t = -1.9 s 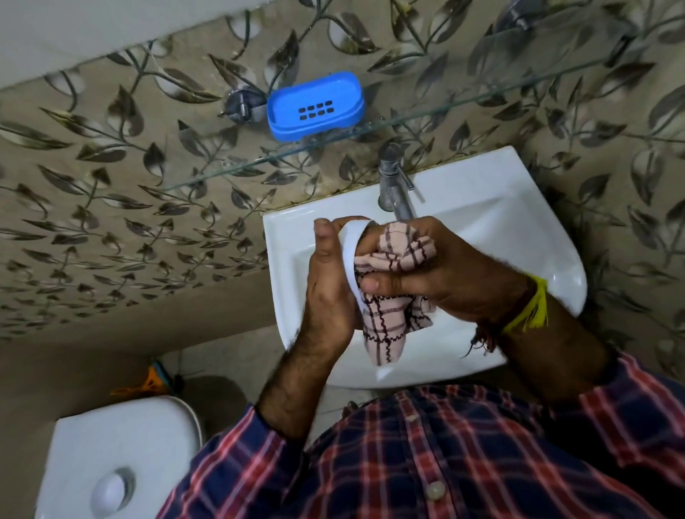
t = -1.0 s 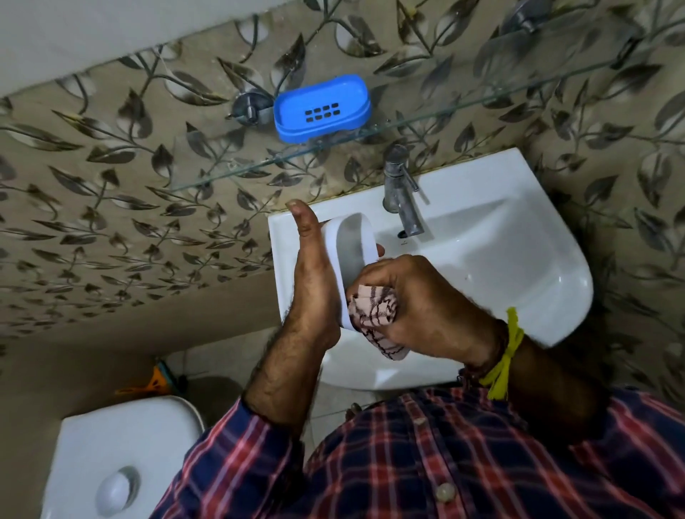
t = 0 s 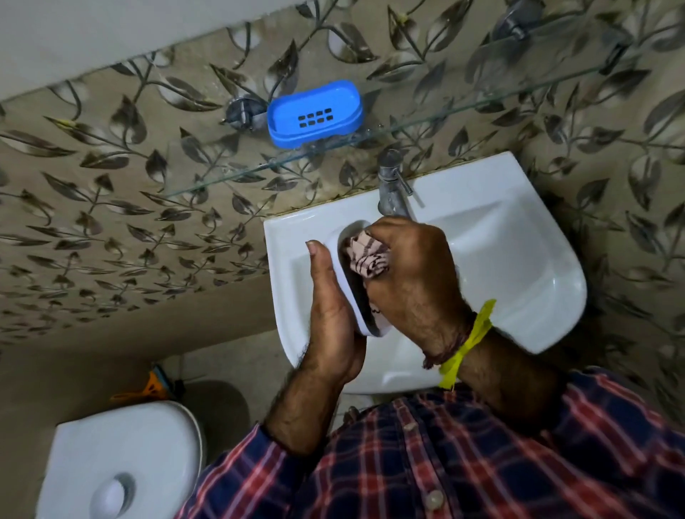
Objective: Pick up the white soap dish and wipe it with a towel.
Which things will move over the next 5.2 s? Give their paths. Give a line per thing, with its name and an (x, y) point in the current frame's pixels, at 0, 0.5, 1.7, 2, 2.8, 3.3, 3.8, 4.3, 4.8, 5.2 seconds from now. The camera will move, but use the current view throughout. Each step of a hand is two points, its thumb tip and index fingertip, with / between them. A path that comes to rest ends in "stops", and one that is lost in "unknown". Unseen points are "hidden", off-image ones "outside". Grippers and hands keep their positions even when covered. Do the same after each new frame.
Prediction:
white soap dish lid: (355, 278) (350, 278) (349, 266) (357, 258) (350, 258) (360, 261) (364, 284) (364, 284) (333, 284) (318, 280)
pink checked towel: (368, 261) (365, 290) (364, 290) (365, 299) (372, 254) (383, 229) (433, 254) (393, 238) (385, 271) (386, 285)
left hand: (317, 238)/(381, 227) (311, 244)/(381, 236) (302, 229)/(372, 225) (319, 219)/(372, 221) (313, 219)/(370, 228) (330, 221)/(380, 221) (354, 241)/(353, 244) (322, 213)/(346, 251) (301, 221)/(312, 253) (277, 217)/(289, 254)
right hand: (369, 261)/(361, 256) (353, 286)/(338, 273) (355, 293)/(353, 290) (361, 296)/(369, 303) (354, 246)/(378, 261) (363, 220)/(366, 219) (414, 234)/(414, 224) (360, 238)/(359, 211) (368, 265)/(347, 247) (370, 282)/(350, 261)

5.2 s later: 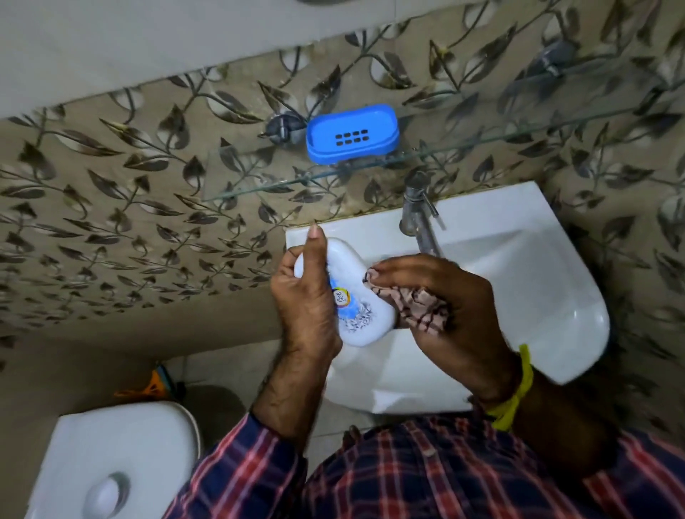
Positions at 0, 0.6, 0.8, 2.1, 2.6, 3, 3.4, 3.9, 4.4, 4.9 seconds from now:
white soap dish lid: (346, 293) (357, 289) (388, 305) (368, 281) (379, 298) (345, 283) (363, 281) (342, 260) (357, 259) (364, 279)
pink checked towel: (414, 304) (425, 288) (432, 253) (443, 267) (432, 248) (416, 300) (427, 259) (428, 304) (449, 276) (380, 272)
left hand: (311, 228)/(320, 265) (321, 236)/(322, 250) (390, 305)/(380, 278) (377, 273)/(372, 271) (386, 277)/(382, 267) (328, 238)/(334, 245) (338, 236)/(340, 245) (307, 219)/(311, 229) (302, 218)/(334, 234) (310, 225)/(319, 236)
right hand: (397, 299)/(382, 277) (383, 297)/(388, 261) (402, 282)/(392, 252) (416, 247)/(413, 222) (392, 248)/(392, 224) (388, 276)/(386, 259) (389, 251)/(390, 236) (410, 281)/(410, 266) (423, 268)/(429, 234) (389, 277)/(359, 250)

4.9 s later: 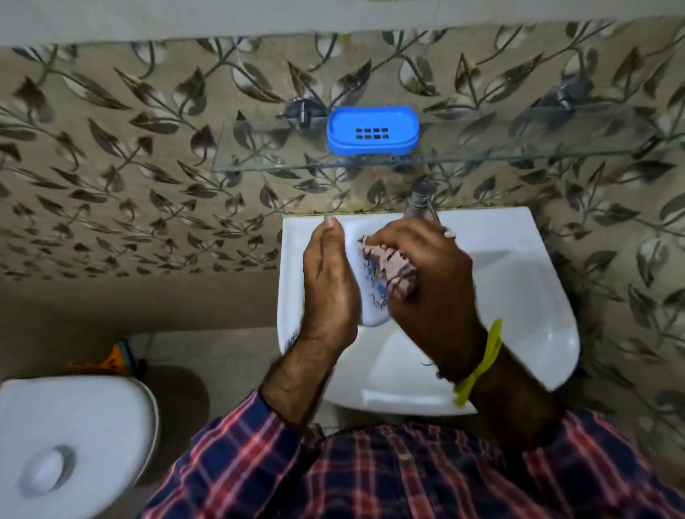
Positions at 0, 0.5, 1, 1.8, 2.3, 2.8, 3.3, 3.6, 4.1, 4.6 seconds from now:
white soap dish lid: (369, 273) (369, 277) (366, 274) (362, 275) (355, 265) (357, 253) (373, 289) (358, 283) (353, 311) (362, 304)
pink checked towel: (390, 268) (398, 266) (398, 271) (398, 294) (401, 306) (408, 311) (400, 265) (387, 302) (410, 333) (457, 313)
left hand: (329, 210)/(327, 226) (332, 229)/(344, 225) (325, 226)/(344, 228) (321, 232)/(334, 232) (312, 228)/(332, 226) (306, 222)/(331, 219) (334, 243)/(357, 243) (329, 241)/(342, 236) (319, 267)/(338, 270) (336, 257)/(347, 278)
right hand: (398, 273)/(371, 243) (401, 271)/(378, 245) (400, 278)/(378, 248) (397, 300)/(374, 272) (405, 306)/(382, 282) (403, 304)/(394, 281) (397, 269)/(389, 235) (384, 296)/(371, 271) (382, 307)/(385, 303) (454, 298)/(448, 289)

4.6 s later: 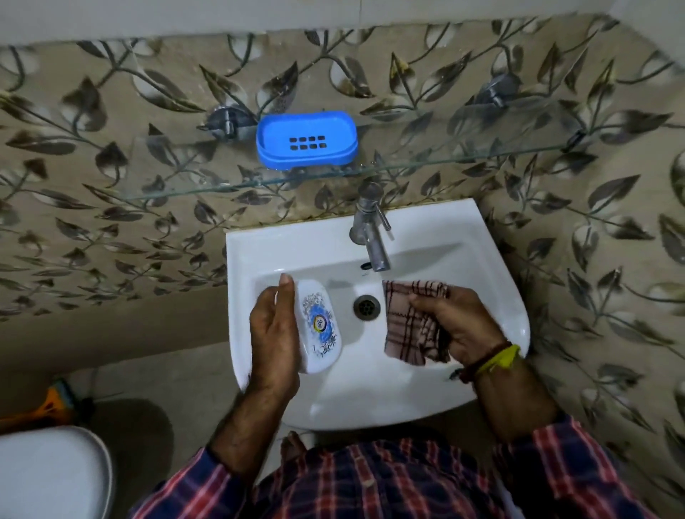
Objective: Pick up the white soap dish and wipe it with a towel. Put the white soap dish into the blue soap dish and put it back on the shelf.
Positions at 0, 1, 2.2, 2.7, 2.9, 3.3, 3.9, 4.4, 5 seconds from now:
white soap dish lid: (317, 325) (253, 298) (371, 255) (404, 235) (442, 226) (368, 290) (352, 292) (345, 301) (339, 320)
pink checked towel: (415, 320) (268, 244) (274, 256) stops
blue slotted soap dish: (307, 140) (307, 140) (307, 140) (321, 129) (311, 192) (316, 320) (283, 319) (318, 312) (313, 325)
left hand: (283, 278)/(298, 299) (264, 277)/(246, 278) (249, 133)/(248, 150) (273, 114)/(259, 119) (252, 165)/(242, 165) (273, 268)/(297, 282) (237, 286)/(284, 263) (315, 267)/(310, 244) (305, 276)/(305, 254)
right hand: (411, 303)/(404, 296) (281, 254)/(281, 252) (366, 256)/(361, 232) (402, 237)/(392, 208) (452, 228)/(426, 197) (370, 288)/(347, 270) (351, 293)/(343, 261) (339, 315)/(356, 251) (338, 340)/(349, 265)

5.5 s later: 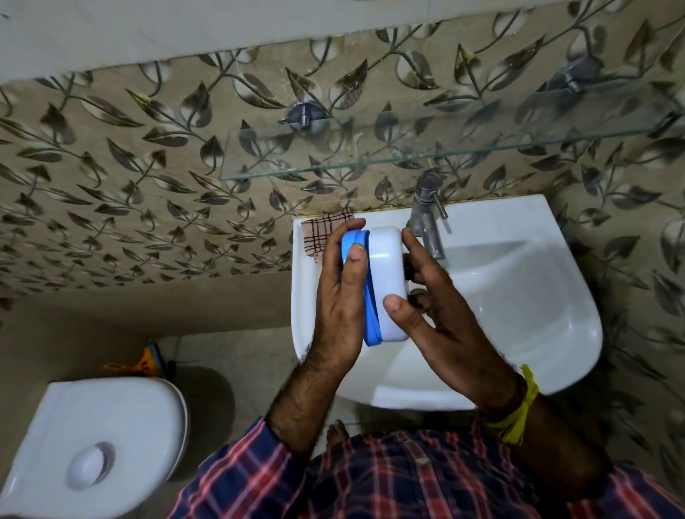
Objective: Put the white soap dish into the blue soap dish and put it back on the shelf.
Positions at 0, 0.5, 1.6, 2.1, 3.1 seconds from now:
white soap dish lid: (387, 284) (389, 278) (389, 179) (386, 114) (417, 112)
blue slotted soap dish: (365, 289) (372, 284) (382, 214) (381, 152) (415, 141)
left hand: (360, 245)/(365, 228) (360, 236)/(378, 226) (384, 165)/(362, 156) (362, 104)/(356, 103) (394, 149)/(367, 106)
right hand: (388, 298)/(405, 233) (390, 289)/(404, 234) (437, 182)/(424, 156) (396, 140)/(408, 87) (441, 143)/(447, 94)

